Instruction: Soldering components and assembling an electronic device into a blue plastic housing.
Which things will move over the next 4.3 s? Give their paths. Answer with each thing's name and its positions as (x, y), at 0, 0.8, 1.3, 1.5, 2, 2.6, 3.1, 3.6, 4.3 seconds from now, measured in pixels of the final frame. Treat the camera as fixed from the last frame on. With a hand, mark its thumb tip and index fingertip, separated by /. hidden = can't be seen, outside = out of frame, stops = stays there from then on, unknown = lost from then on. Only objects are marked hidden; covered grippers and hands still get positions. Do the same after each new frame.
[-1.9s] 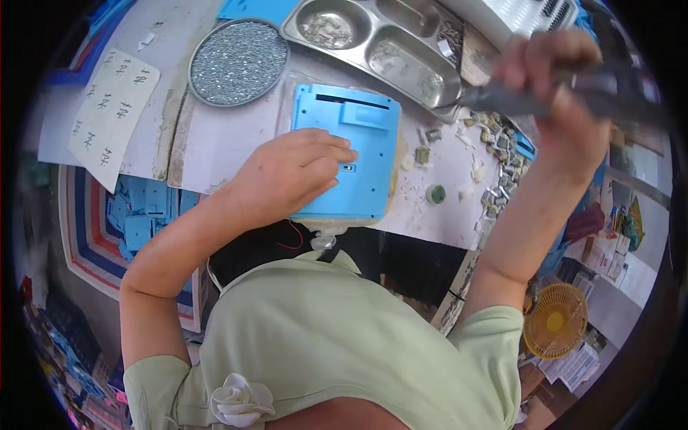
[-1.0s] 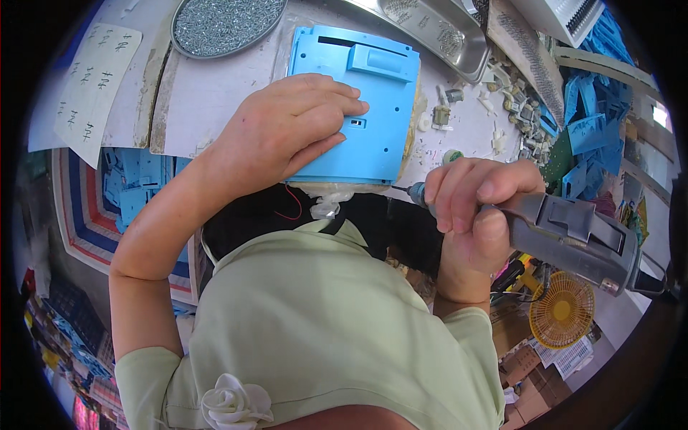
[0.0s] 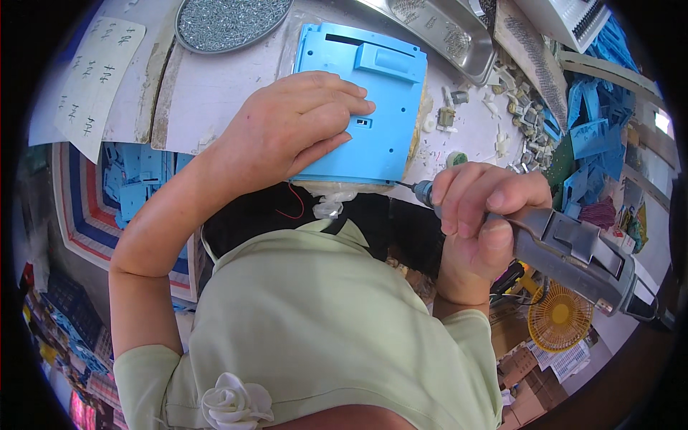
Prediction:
grey electric screwdriver: (548, 245) (540, 247) (560, 192) (607, 143) (570, 28) (622, 100) outside outside outside
left hand: (341, 135)/(343, 124) (344, 135)/(346, 125) (341, 144)/(339, 132) (339, 144)/(342, 131) (343, 148)/(347, 133) (319, 106)/(319, 84) (233, 9)/(228, 8) (253, 43)/(244, 37) (294, 99)/(285, 86)
right hand: (496, 244)/(497, 194) (426, 225)/(471, 201) (456, 156)/(482, 137) (531, 114)/(534, 106) (510, 12)/(501, 9) (618, 198)/(531, 63) outside outside (556, 2)/outside

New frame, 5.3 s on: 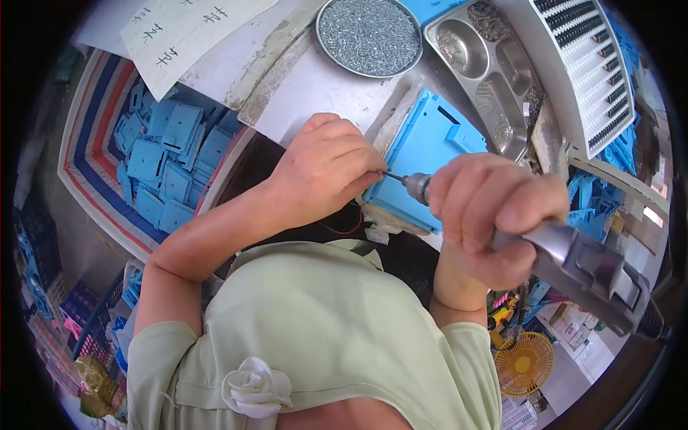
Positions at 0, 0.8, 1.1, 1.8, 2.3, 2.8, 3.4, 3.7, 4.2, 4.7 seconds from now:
grey electric screwdriver: (553, 254) (502, 312) (582, 284) (565, 273) (608, 320) (612, 244) (608, 230) (620, 198) (632, 151) (632, 151)
closed blue plastic device housing: (426, 159) (426, 159) (426, 159) (422, 166) (223, 34) hidden hidden hidden hidden hidden
open blue housing with circuit board: hidden hidden hidden hidden hidden hidden hidden hidden (451, 153) (418, 163)
left hand: (368, 180)/(376, 169) (353, 146)/(385, 127) (428, 189)/(449, 179) (419, 193)/(444, 179) (141, 57)/(122, 58) (117, 128)/(100, 132) unknown
right hand: (497, 285)/(503, 220) (416, 287)/(444, 259) (578, 268)/(581, 248) (527, 247)/(524, 236) (605, 300)/(605, 284) (595, 217)/(591, 204) (585, 211)/(582, 195) (591, 193)/(616, 206) (493, 181)/(484, 146) (439, 171)/(449, 170)

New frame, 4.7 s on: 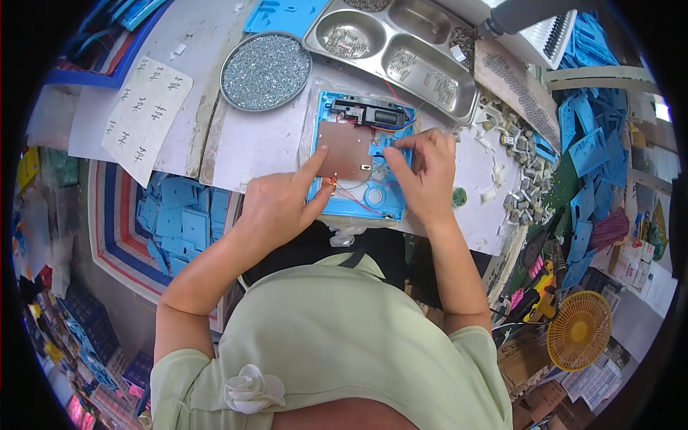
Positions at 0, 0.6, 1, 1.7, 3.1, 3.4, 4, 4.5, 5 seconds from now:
left hand: (326, 190)/(321, 149) (359, 245)/(369, 238) (311, 229)/(298, 231) (312, 222)/(314, 211) (304, 220)/(313, 208) (303, 220)/(312, 209) (303, 217)/(313, 208) (303, 215)/(314, 206) (300, 220)/(308, 210)
right hand: (386, 154)/(399, 149) (371, 227)/(374, 201) (328, 222)/(329, 204) (519, 61)/(517, 59) (385, 202)/(383, 190) (372, 219)/(374, 200) (363, 216)/(369, 203) (384, 202)/(383, 194) (446, 206)/(447, 191)

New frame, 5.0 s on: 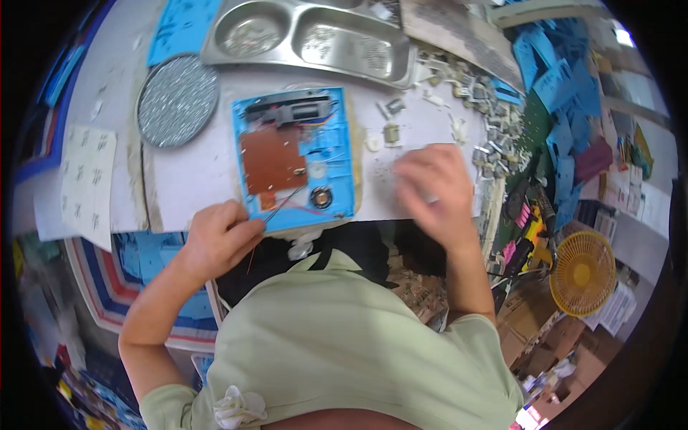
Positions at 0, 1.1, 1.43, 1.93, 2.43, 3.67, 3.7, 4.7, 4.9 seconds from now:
white rectangular plastic button: hidden (404, 189) (358, 193) (413, 192) (429, 188) (334, 169) stops
left hand: (256, 237)/(259, 227) (323, 147)/(328, 122) (294, 184)/(294, 174) (320, 174)/(321, 160) (328, 168)/(325, 160) (301, 158)/(299, 152) (301, 158)/(299, 153) (295, 156)/(300, 153) (301, 158)/(301, 153)
right hand: (403, 183)/(399, 168) (398, 204)/(417, 177) (358, 210)/(374, 186) (400, 212)/(415, 184) (420, 207)/(435, 182) (352, 181)/(350, 161) (352, 181)/(350, 161) (352, 181)/(346, 164) (348, 176)/(345, 155)

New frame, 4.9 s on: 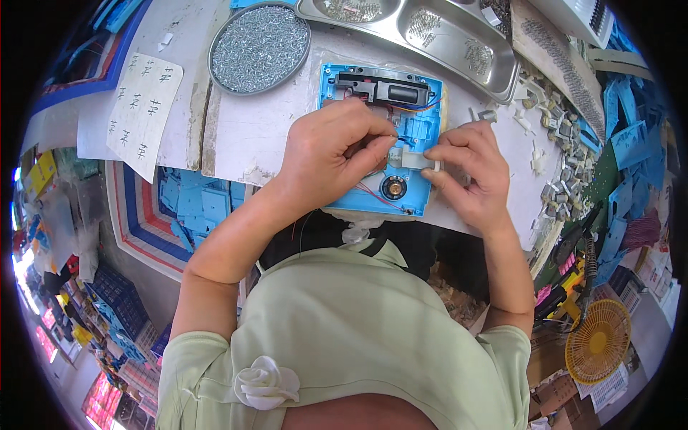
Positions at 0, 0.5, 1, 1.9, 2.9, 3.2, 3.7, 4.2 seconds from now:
grey cylindrical plastic button: hidden hidden hidden (542, 221) (508, 177) (523, 173) (532, 197) (532, 201)
left hand: (384, 142)/(386, 137) (380, 140)/(382, 138) (381, 138)/(382, 136) (367, 142)/(370, 136) (476, 197)/(494, 191) (556, 76)/(552, 68) (550, 69)/(552, 64) (563, 66)/(563, 58)
right hand: (425, 174)/(430, 153) (417, 186)/(415, 163) (422, 182)/(409, 155) (530, 204)/(544, 187) (498, 195)/(503, 157) (517, 190)/(527, 155) (523, 212)/(537, 182) (520, 214)/(538, 188)

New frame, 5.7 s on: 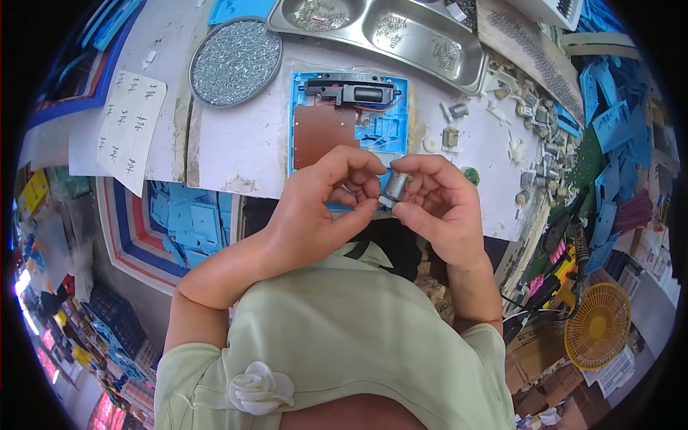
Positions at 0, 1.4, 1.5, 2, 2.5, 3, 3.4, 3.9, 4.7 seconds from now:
grey cylindrical plastic button: (394, 187) (382, 201) (383, 199) (446, 146) (389, 129) stops
left hand: (371, 202)/(377, 169) (355, 199)/(357, 191) (354, 200)/(352, 193) (376, 160)/(384, 149) (341, 187)/(358, 172) (339, 110)/(340, 107) (329, 119)/(331, 115) (342, 115)/(342, 107) (377, 117)/(376, 103)
right hand: (393, 211)/(392, 162) (388, 211)/(392, 196) (388, 209)/(394, 194) (436, 159)/(456, 141) (395, 140)/(400, 122) (397, 135)/(400, 114) (398, 142)/(400, 121) (407, 138)/(412, 115) (395, 119)/(401, 110)

